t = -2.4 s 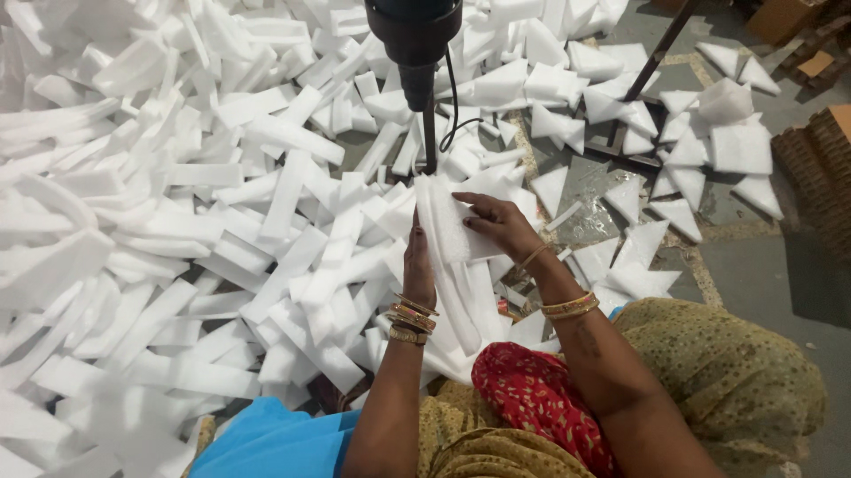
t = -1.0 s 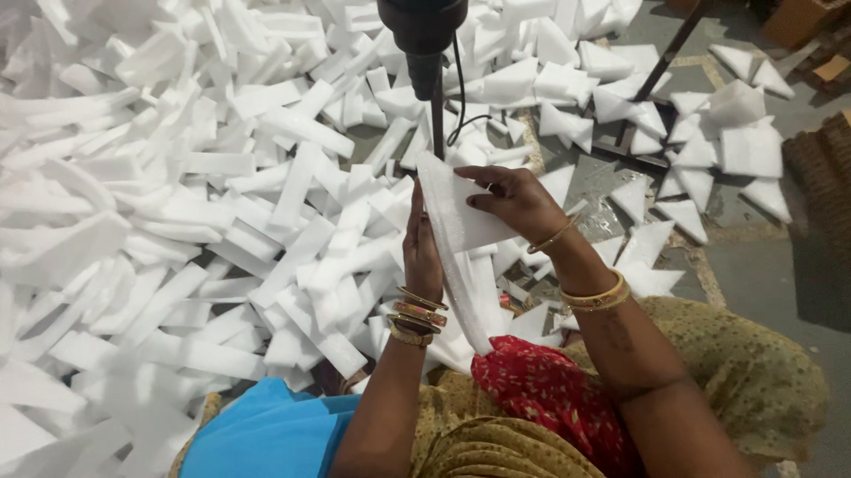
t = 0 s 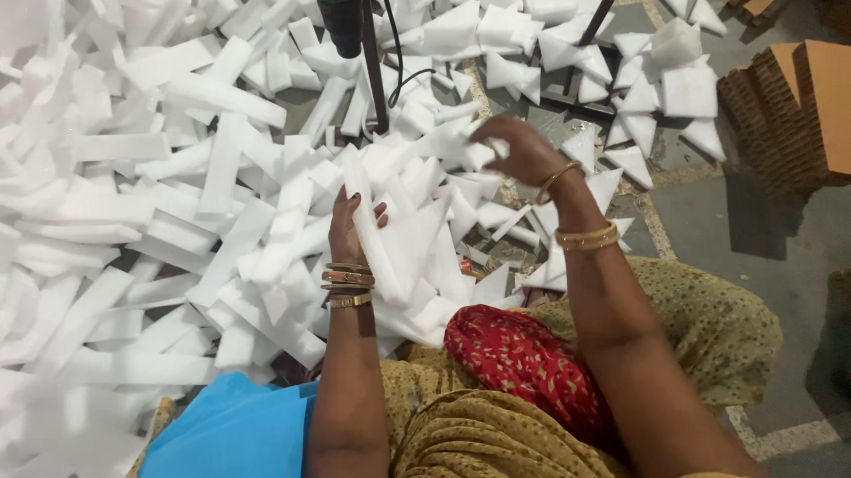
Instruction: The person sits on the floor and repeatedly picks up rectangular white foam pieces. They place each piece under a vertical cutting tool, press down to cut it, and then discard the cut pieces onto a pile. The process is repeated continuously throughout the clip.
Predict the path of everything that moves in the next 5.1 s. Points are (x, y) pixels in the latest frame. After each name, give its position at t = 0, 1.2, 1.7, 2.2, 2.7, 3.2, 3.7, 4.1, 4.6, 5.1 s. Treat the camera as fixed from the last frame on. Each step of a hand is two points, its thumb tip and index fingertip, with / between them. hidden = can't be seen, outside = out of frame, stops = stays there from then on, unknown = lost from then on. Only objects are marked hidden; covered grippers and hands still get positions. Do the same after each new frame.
long white foam strip: (372, 228) (403, 259) (403, 243) (386, 232) (390, 233) (386, 232) (398, 236) (401, 237) (403, 231) (385, 159)
white foam triangle: (415, 242) (432, 280) (434, 250) (423, 253) (429, 250) (422, 244) (433, 254) (436, 254) (440, 248) (423, 162)
white foam triangle: hidden hidden (429, 170) (384, 174) (408, 180) (424, 170) (422, 196) (424, 199) (424, 190) (404, 94)
left hand: (355, 199)/(351, 181) (403, 217)/(400, 207) (387, 203)/(373, 188) (369, 198)/(358, 171) (372, 194)/(368, 173) (366, 192)/(359, 169) (380, 190)/(376, 166) (379, 189)/(376, 170) (376, 178)/(381, 163) (345, 84)/(361, 64)
right hand: (486, 176)/(471, 151) (490, 226)/(486, 219) (441, 177)/(444, 146) (398, 211)/(393, 153) (420, 192)/(421, 165) (434, 153)/(429, 130) (417, 177)/(410, 155) (417, 178)/(408, 160) (418, 165)/(408, 150) (393, 61)/(381, 50)

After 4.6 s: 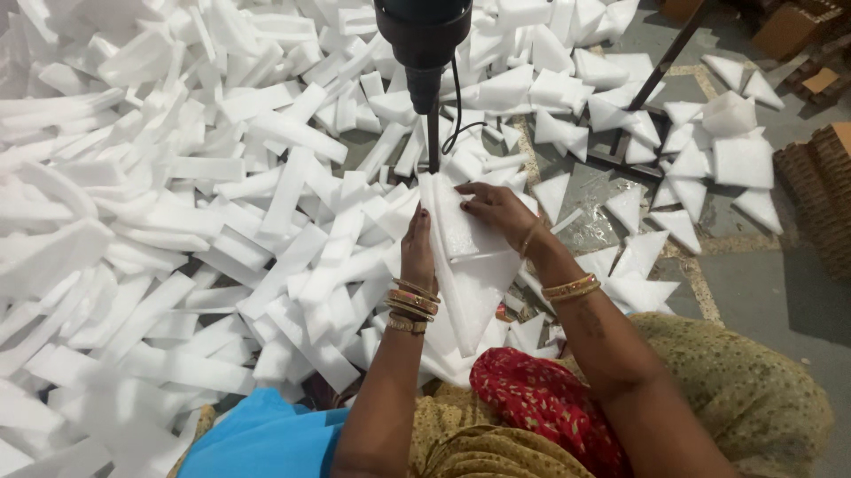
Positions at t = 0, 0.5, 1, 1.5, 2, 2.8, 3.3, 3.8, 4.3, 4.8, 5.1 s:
long white foam strip: (443, 266) (434, 197) (447, 268) (440, 279) (438, 285) (457, 231) (460, 266) (462, 264) (426, 207) (408, 187) (425, 237)
white foam triangle: (477, 285) (469, 203) (482, 286) (475, 290) (471, 297) (450, 260) hidden hidden hidden hidden hidden
white foam triangle: (467, 228) (458, 142) (473, 222) (462, 235) (479, 227) (483, 200) hidden hidden hidden hidden hidden
left hand: (423, 215)/(428, 202) (407, 130)/(422, 114) (419, 216)/(417, 184) (415, 225)/(415, 198) (416, 229)/(460, 219) (440, 245)/(410, 196) (454, 250)/(438, 204) (453, 243)/(438, 209) (420, 179)/(409, 140) (396, 153)/(383, 114) (417, 216)/(404, 184)
right hand: (464, 205)/(455, 192) (451, 113)/(442, 104) (467, 198)/(453, 171) (456, 211)/(445, 185) (491, 186)/(469, 168) (504, 170)/(502, 165) (463, 206)/(455, 201) (459, 200)/(453, 201) (437, 128)/(427, 126) (415, 110)/(397, 103) (426, 178)/(407, 167)

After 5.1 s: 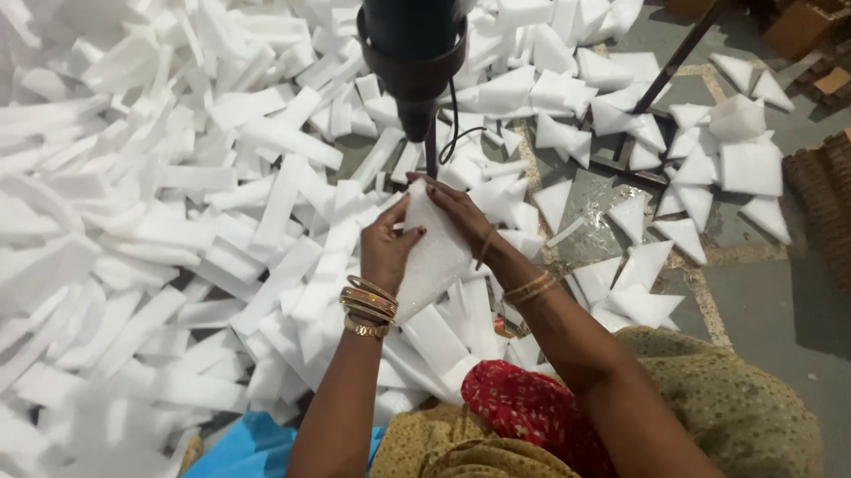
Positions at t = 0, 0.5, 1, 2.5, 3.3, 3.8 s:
long white foam strip: (431, 252) (386, 288) (277, 334) (453, 288) (476, 270) (440, 200)
left hand: (423, 230)/(410, 197) (386, 271)/(368, 233) (302, 309)/(277, 265) (449, 298)/(422, 232) (471, 283)/(446, 219) (440, 205)/(413, 137)
right hand: (433, 192)/(413, 179) (395, 225)/(375, 212) (288, 261)/(248, 240) (475, 226)/(464, 211) (475, 206)/(461, 199) (458, 147)/(442, 139)

